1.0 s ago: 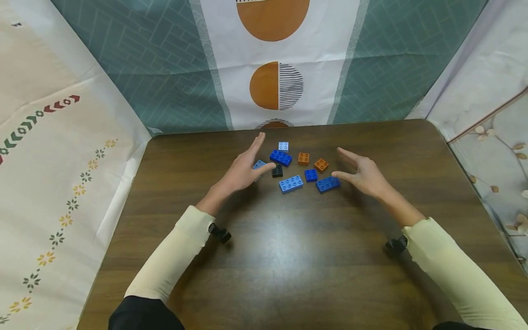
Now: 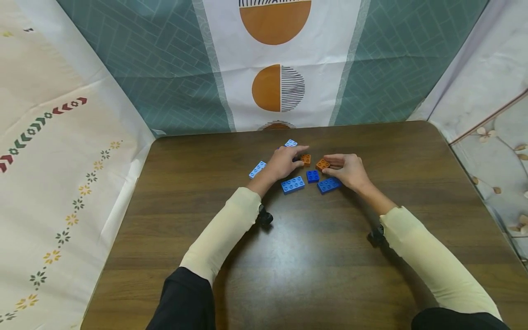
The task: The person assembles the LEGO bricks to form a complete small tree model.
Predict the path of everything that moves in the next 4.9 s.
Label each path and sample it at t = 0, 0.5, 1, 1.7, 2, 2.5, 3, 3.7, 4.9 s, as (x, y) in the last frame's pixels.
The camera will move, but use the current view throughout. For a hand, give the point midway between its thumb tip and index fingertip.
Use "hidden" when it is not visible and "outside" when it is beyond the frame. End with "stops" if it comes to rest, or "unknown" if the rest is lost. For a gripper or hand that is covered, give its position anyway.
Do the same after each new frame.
orange square brick: (306, 159) (303, 158) (287, 159) (284, 193) (284, 202) (289, 206) stops
orange square brick: (323, 165) (324, 163) (312, 173) (294, 203) (293, 207) (292, 212) stops
left hand: (305, 154) (302, 154) (287, 159) (283, 192) (283, 202) (287, 207) (289, 208) (287, 208) (278, 169)
right hand: (322, 164) (324, 161) (310, 172) (294, 200) (292, 205) stops

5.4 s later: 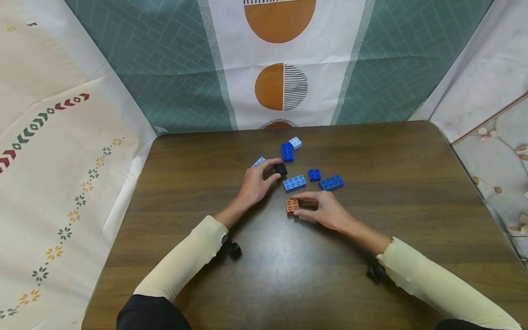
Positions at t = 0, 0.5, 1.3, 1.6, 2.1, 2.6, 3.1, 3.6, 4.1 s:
black square brick: (280, 170) (286, 186) (291, 202) stops
left hand: (279, 168) (283, 186) (289, 202) stops

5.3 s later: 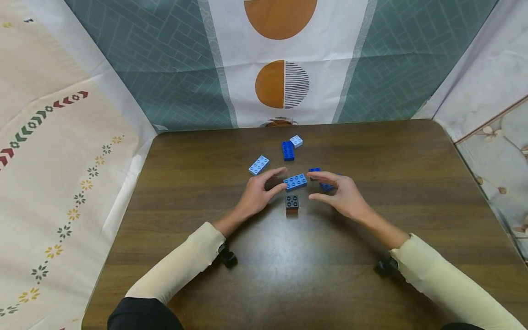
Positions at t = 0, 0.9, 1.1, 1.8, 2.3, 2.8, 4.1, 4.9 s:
sky blue long brick: (295, 182) (295, 182) (294, 182) (283, 184) (279, 198) stops
left hand: (284, 177) (294, 179) (294, 180) (283, 182) (279, 195) (280, 200) (288, 200) (288, 200)
right hand: (307, 186) (329, 181) (329, 182) (324, 183) (307, 189) (288, 202) (287, 203) (315, 181)

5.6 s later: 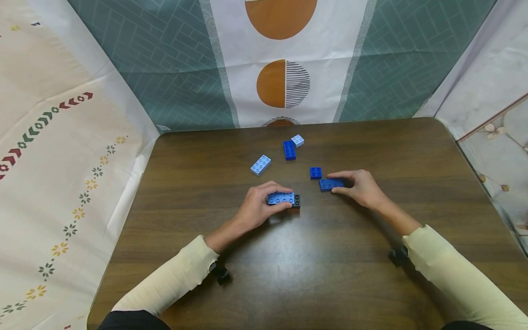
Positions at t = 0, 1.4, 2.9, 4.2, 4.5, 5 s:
medium blue long brick: (332, 184) (307, 198) stops
left hand: (290, 199) (289, 198) (288, 199) (258, 158) (259, 161) (258, 163)
right hand: (328, 183) (298, 200) (290, 199) stops

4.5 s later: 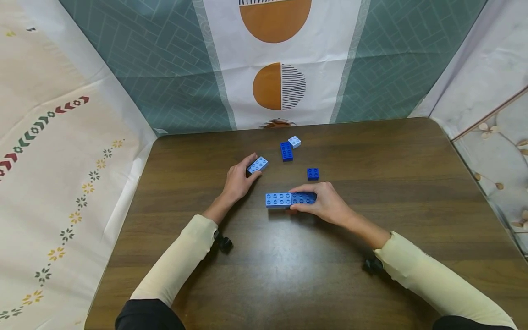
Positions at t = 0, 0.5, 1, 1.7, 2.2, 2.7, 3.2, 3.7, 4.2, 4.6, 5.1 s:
pale blue long brick: (257, 165) (257, 168) (265, 173) (282, 196) stops
left hand: (256, 162) (255, 165) (262, 172) (280, 195) stops

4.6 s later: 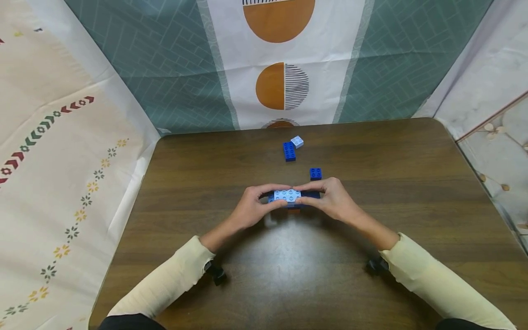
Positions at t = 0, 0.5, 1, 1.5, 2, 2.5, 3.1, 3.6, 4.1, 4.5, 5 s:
dark blue square brick: (315, 173) (315, 173) (315, 173) (315, 173) (315, 173) (316, 174) (317, 178) (313, 190) (309, 195) stops
right hand: (293, 196) (293, 197) (295, 194) (317, 167) (315, 165) (313, 171) (315, 177) (311, 188) (306, 195) stops

